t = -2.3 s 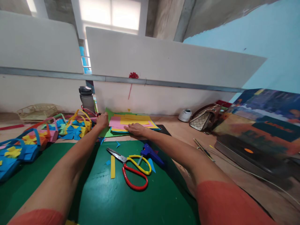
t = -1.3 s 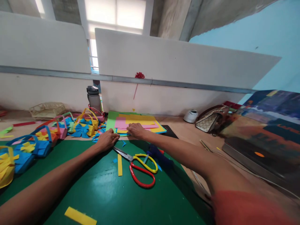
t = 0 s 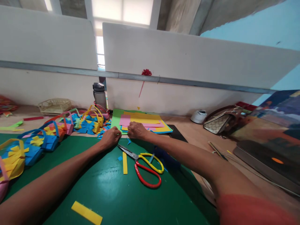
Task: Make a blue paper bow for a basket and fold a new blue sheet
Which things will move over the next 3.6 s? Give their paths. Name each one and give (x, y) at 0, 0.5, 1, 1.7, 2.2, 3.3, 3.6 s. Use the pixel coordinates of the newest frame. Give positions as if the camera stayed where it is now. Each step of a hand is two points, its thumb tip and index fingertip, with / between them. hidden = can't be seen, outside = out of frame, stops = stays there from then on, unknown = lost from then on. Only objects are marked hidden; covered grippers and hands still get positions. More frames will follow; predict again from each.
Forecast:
blue paper sheet: (149, 133) (149, 133) (149, 133) (149, 133) (150, 132) (137, 130) (133, 126)
left hand: (122, 136)/(121, 133) (122, 136)/(121, 133) (126, 130)/(124, 126) (125, 135)/(124, 130) (125, 134)/(125, 130) (123, 126)/(122, 122) (117, 115)/(116, 114)
right hand: (128, 133)/(128, 129) (122, 131)/(123, 127) (123, 130)/(124, 127) (130, 132)/(130, 127) (131, 134)/(131, 129) (132, 131)/(132, 126) (132, 129)/(132, 125)

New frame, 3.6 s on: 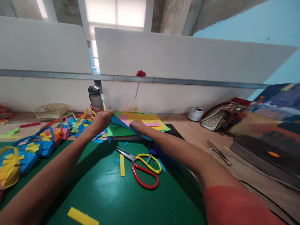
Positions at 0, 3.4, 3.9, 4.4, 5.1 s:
blue paper sheet: (129, 127) (162, 208) stops
left hand: (114, 117)/(112, 116) (125, 133)/(124, 129) (123, 132)/(122, 129) (124, 128)/(123, 125) (124, 131)/(123, 127)
right hand: (130, 130)/(130, 126) (155, 133)/(155, 129) unknown

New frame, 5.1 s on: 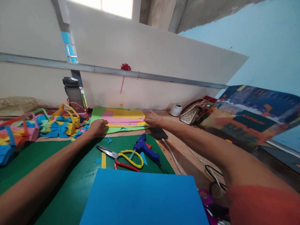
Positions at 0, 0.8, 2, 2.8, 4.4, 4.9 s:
left hand: (108, 127)/(107, 123) (113, 122)/(112, 118) (105, 126)/(105, 122) (97, 122)/(95, 121) unknown
right hand: (146, 126)/(145, 122) (144, 120)/(144, 116) (122, 126)/(122, 122) (106, 133)/(106, 127) (98, 127)/(99, 124) (104, 126)/(105, 122)

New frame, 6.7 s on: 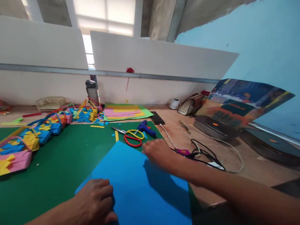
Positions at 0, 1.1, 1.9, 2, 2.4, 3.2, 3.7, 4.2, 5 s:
blue paper sheet: (138, 191) (129, 175) (166, 168) (166, 168) (144, 167) (136, 166) stops
pencil and slim craft knife: (184, 127) hidden (187, 127) (187, 127) (160, 116) (120, 119) (122, 119) (132, 116) (162, 126)
left hand: (120, 215)/(107, 213) (130, 178)/(133, 174) (181, 153)/(177, 156) (178, 153)/(174, 156) (147, 154)/(148, 157) (127, 120)/(127, 124) (129, 124)/(130, 127) (137, 132)/(136, 136) (136, 140)/(133, 145)
right hand: (147, 151)/(148, 153) (154, 126)/(155, 123) (186, 134)/(188, 132) (186, 133)/(188, 131) (163, 122)/(163, 119) (128, 129)/(128, 129) (129, 126)/(132, 131) (138, 120)/(146, 125) (156, 130)/(157, 131)

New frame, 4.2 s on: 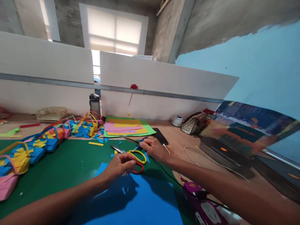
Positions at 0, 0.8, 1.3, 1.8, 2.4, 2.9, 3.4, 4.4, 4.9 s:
red and yellow scissors: (131, 157) (131, 157) (131, 157) (131, 157) (131, 157) (131, 157) (131, 157) (118, 154) (117, 142)
pencil and slim craft knife: (134, 141) (168, 148) (159, 150) (158, 154) (156, 160) stops
left hand: (139, 161)/(137, 163) (136, 169)/(133, 172) (133, 177)/(134, 182) (132, 181)/(131, 189) (132, 182)/(131, 189) (133, 182)/(131, 190) (132, 183)/(131, 190) (132, 186)/(130, 191) (130, 177)/(128, 181)
right hand: (140, 143)/(148, 150) (158, 152)/(159, 153) (157, 150)/(158, 148) (147, 153)/(148, 149) (145, 151)/(146, 148) (142, 148)/(144, 146) (142, 151)/(145, 150) (128, 159)/(122, 150) (120, 144)/(118, 139)

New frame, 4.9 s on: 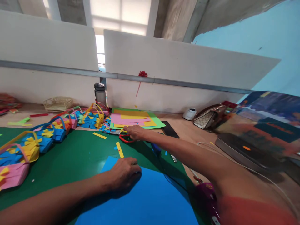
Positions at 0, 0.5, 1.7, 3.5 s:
blue paper sheet: (141, 197) (138, 224) (101, 197) (96, 211)
left hand: (138, 172)/(137, 176) (135, 167)/(137, 169) outside (110, 207)/(106, 207)
right hand: (127, 137)/(125, 132) (147, 141)/(144, 137) outside (145, 183)/(142, 164)

